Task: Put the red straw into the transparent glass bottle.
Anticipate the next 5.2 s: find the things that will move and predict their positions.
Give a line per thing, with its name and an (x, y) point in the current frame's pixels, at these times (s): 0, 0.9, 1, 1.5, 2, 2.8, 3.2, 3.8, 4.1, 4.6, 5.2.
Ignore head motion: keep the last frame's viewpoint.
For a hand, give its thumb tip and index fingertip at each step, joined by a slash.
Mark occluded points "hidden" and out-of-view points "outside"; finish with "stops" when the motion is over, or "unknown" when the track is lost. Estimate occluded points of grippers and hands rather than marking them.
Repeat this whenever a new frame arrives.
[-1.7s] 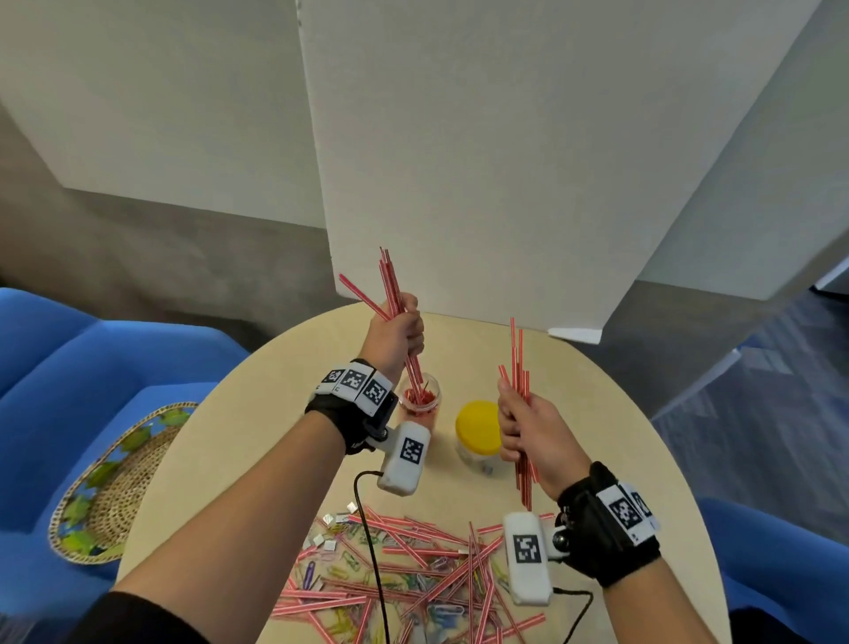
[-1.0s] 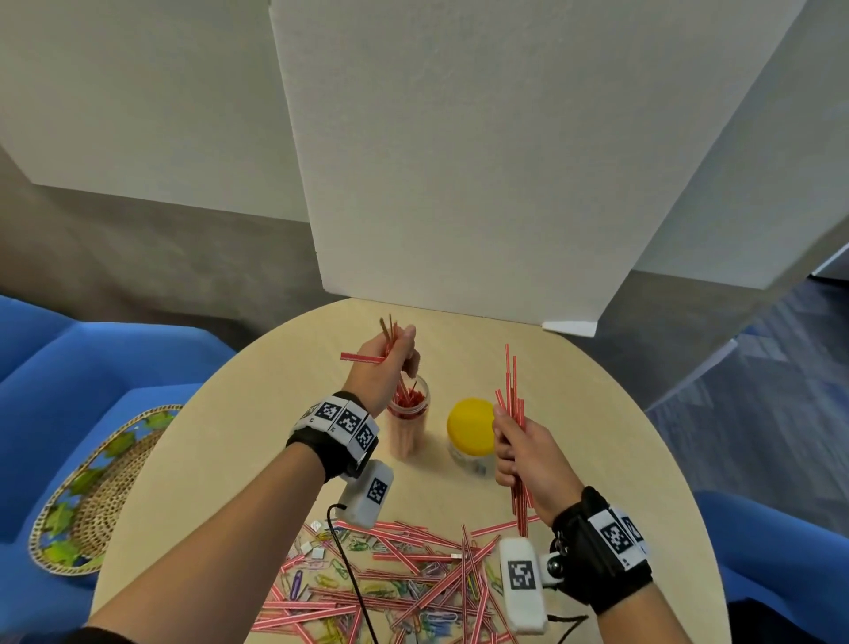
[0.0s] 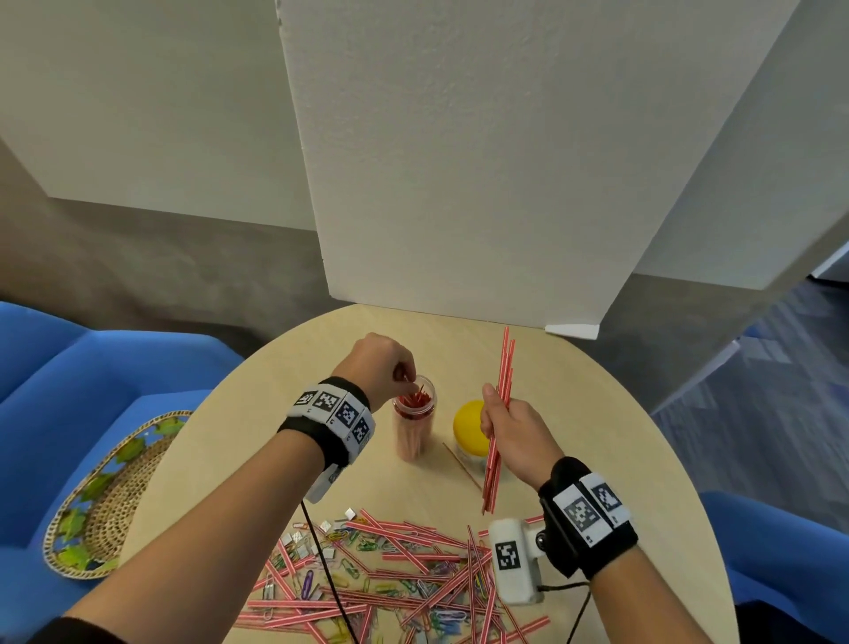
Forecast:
bunch of red straws: (499, 420) (478, 333) (469, 336) (419, 381) (413, 402) (412, 404) hidden hidden hidden hidden hidden
left hand: (419, 381)/(412, 375) (418, 390)/(415, 386) (413, 389)/(413, 390) (372, 490)/(352, 435) (367, 496)/(348, 436) (369, 500)/(349, 438) (370, 500)/(349, 443) (370, 502)/(349, 442) (365, 504)/(346, 453) (440, 547)/(446, 528) (415, 533)/(421, 519)
right hand: (487, 381)/(490, 431) (457, 317)/(454, 345) (446, 320)/(445, 347) (418, 361)/(419, 363) (415, 379)/(409, 383) (406, 387)/(409, 389) (457, 412)/(456, 423) (463, 473)/(458, 467) (454, 488)/(452, 484) (516, 517)/(517, 514) (518, 548)/(526, 542)

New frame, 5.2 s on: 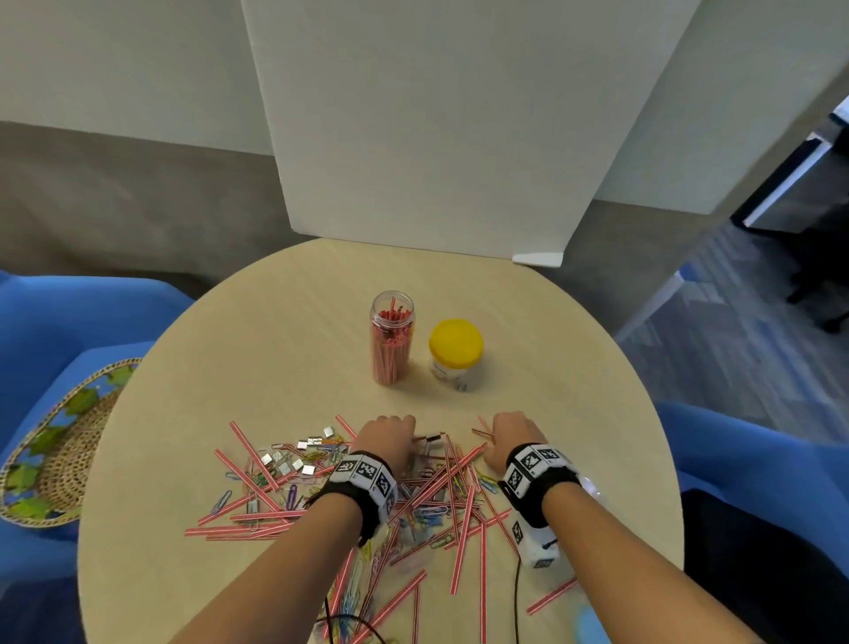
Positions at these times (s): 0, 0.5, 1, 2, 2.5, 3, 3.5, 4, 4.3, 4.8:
bunch of red straws: hidden hidden hidden hidden (412, 485) (401, 481) (402, 470) (413, 471) (417, 464) (360, 432)
bunch of red straws: hidden hidden hidden (460, 534) (467, 517) (500, 460) (461, 459) (481, 440) (495, 444) (444, 448)
left hand: (396, 442)/(401, 431) (459, 491)/(427, 470) (458, 464)/(443, 464) (402, 450)/(404, 455) (414, 493)/(411, 485) (399, 478)/(396, 474) (407, 461)/(406, 452) (422, 478)/(412, 473) (416, 469)/(407, 468) (371, 414)/(367, 439)
right hand: (493, 448)/(500, 443) (481, 473)/(490, 483) (474, 523)/(507, 518) (442, 536)/(480, 546) (447, 512)/(473, 533) (491, 454)/(474, 465) (477, 460)/(469, 454) (493, 451)/(482, 452) (481, 434)/(491, 466) (444, 464)/(452, 469)

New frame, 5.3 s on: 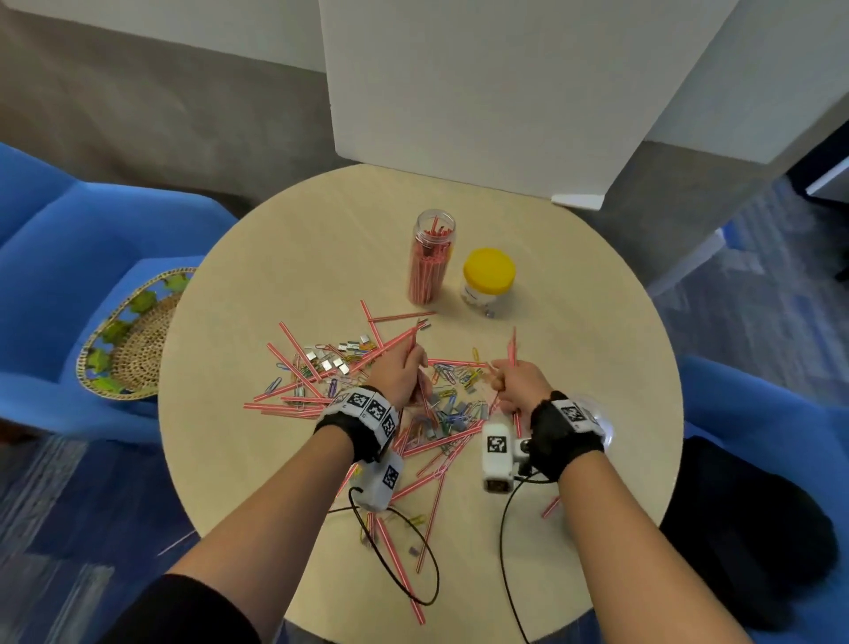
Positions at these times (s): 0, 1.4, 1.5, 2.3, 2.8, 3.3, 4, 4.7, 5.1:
bunch of red straws: (411, 365) (437, 375) (430, 367) (424, 131) (441, 194) (437, 218) hidden hidden hidden
bunch of red straws: (513, 378) (542, 449) (510, 447) (529, 358) (556, 251) (547, 166) (444, 212) (431, 236) hidden
left hand: (418, 348)/(425, 364) (456, 361)/(442, 393) (450, 349)/(442, 384) (442, 77)/(425, 120) (454, 166)/(453, 198) (444, 196)/(435, 176) (383, 229)/(390, 218) (364, 308)/(337, 280) (367, 307)/(337, 281)
right hand: (496, 369)/(488, 369) (526, 474)/(535, 464) (505, 470)/(519, 461) (519, 337)/(503, 357) (564, 210)/(547, 245) (547, 133)/(529, 173) (427, 198)/(437, 207) (433, 215)/(428, 220) (430, 230)/(430, 241)

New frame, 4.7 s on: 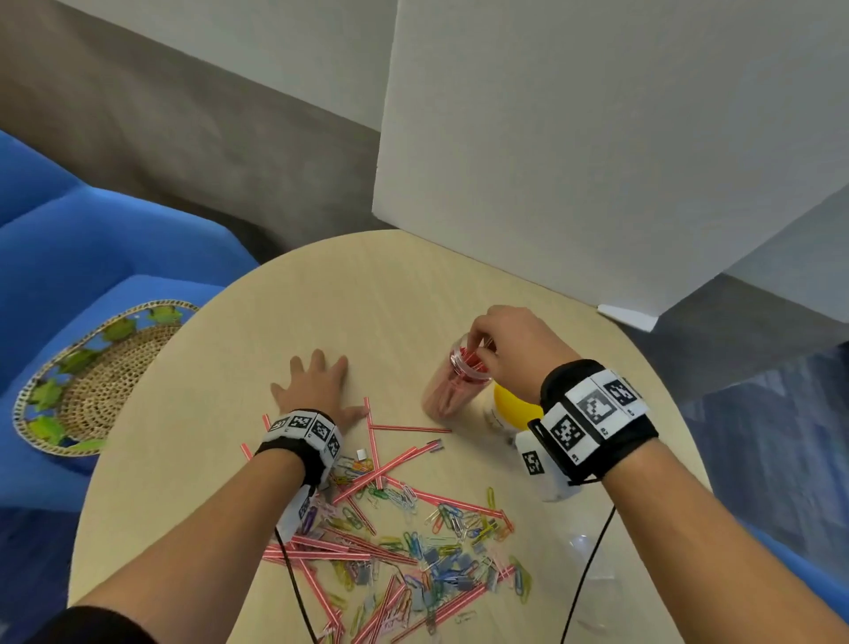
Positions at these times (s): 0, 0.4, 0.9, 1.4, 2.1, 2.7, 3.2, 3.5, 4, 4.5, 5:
bunch of red straws: hidden hidden hidden (401, 438) (412, 461) (355, 441) (271, 543) (300, 537) (282, 531) (230, 529) (280, 612)
bunch of red straws: hidden hidden hidden (433, 495) (447, 491) (460, 487) (441, 497) (414, 507) (362, 538) (376, 526) (431, 558)
left hand: (367, 410)/(343, 368) (371, 411)/(343, 367) (406, 445)/(365, 409) (398, 443)/(392, 440) (394, 450)/(387, 442) (362, 438)/(368, 420) (298, 562)/(295, 540) (326, 553)/(322, 534) (305, 533)/(314, 525) (235, 516)/(245, 517) outside
right hand: (477, 340)/(469, 343) (471, 358)/(468, 371) (470, 341)/(470, 351) (434, 497)/(437, 484) (432, 507)/(428, 498) (483, 509)/(457, 491) (427, 484)/(437, 536) (415, 520)/(395, 516) (345, 565)/(351, 523) (372, 530)/(376, 534) (412, 545)/(429, 601)

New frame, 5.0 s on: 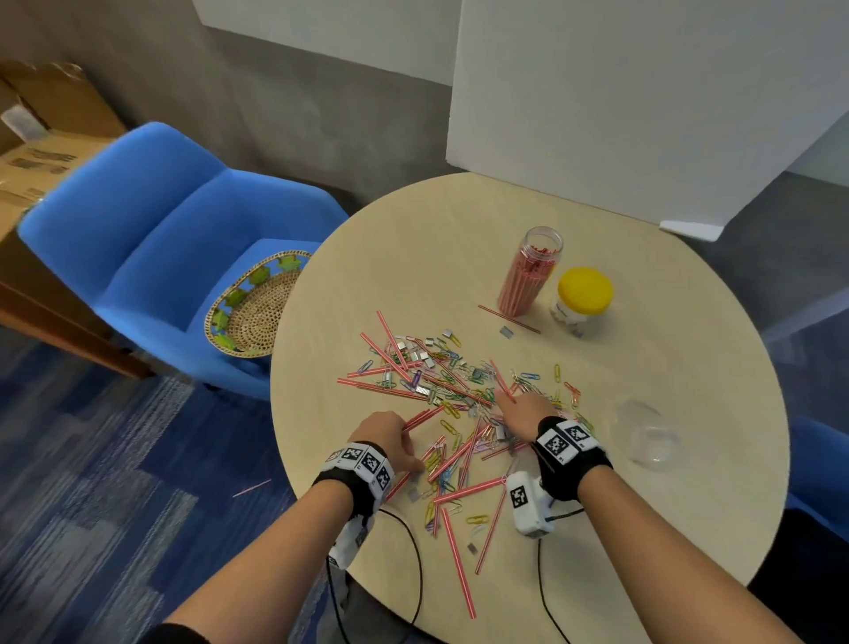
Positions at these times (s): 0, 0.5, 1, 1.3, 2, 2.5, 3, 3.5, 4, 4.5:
bunch of red straws: (405, 426) (410, 434) (404, 408) (421, 419) (432, 424) (417, 399) (453, 509) (449, 474) (456, 472) (439, 432)
bunch of red straws: (511, 397) (478, 422) (503, 414) (521, 407) (521, 430) (491, 410) (559, 409) (534, 429) (558, 426) (552, 441)
left hand: (427, 465)/(409, 456) (408, 437)/(407, 442) (406, 408)/(405, 397) (424, 426)/(423, 426) (443, 435)/(430, 439) (439, 394)/(425, 414) (456, 555)/(466, 538) (464, 488)/(466, 465) (483, 477)/(466, 468) (453, 436)/(449, 446)
right hand: (495, 389)/(510, 425) (451, 438)/(480, 445) (480, 413)/(497, 439) (510, 407)/(502, 429) (510, 437)/(508, 437) (485, 414)/(493, 418) (530, 405)/(559, 431) (532, 437)/(532, 438) (529, 431)/(539, 434) (528, 448)/(534, 454)

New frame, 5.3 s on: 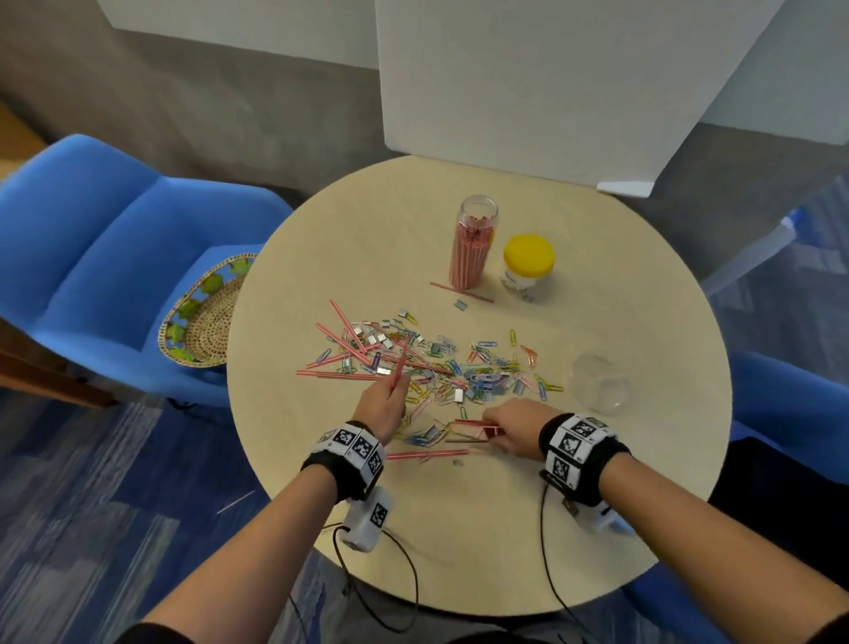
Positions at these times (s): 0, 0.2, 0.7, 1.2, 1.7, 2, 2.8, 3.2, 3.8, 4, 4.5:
bunch of red straws: (395, 385) (421, 396) (432, 432) (437, 438) (399, 340) (383, 306) (403, 222) (426, 134) (479, 143) (469, 144) (487, 154)
bunch of red straws: (488, 425) (515, 396) (540, 342) (572, 344) (567, 338) (594, 312) (527, 408) (534, 389) (579, 290) (584, 284) (587, 277)
left hand: (409, 370)/(408, 397) (442, 398)/(430, 419) (437, 432)/(433, 439) (435, 432)/(435, 417) (417, 332)/(418, 329) (395, 290)/(398, 321) (409, 187)/(394, 205) (436, 89)/(427, 117) (498, 115)/(493, 156) (482, 122)/(477, 152) (505, 139)/(504, 173)
right hand: (485, 434)/(492, 433) (499, 410)/(501, 410) (522, 337)/(517, 365) (554, 323)/(542, 347) (555, 314)/(550, 334) (566, 305)/(577, 325) (538, 422)/(538, 415) (525, 392)/(534, 390) (552, 284)/(555, 298) (558, 276)/(562, 291) (563, 270)/(565, 284)

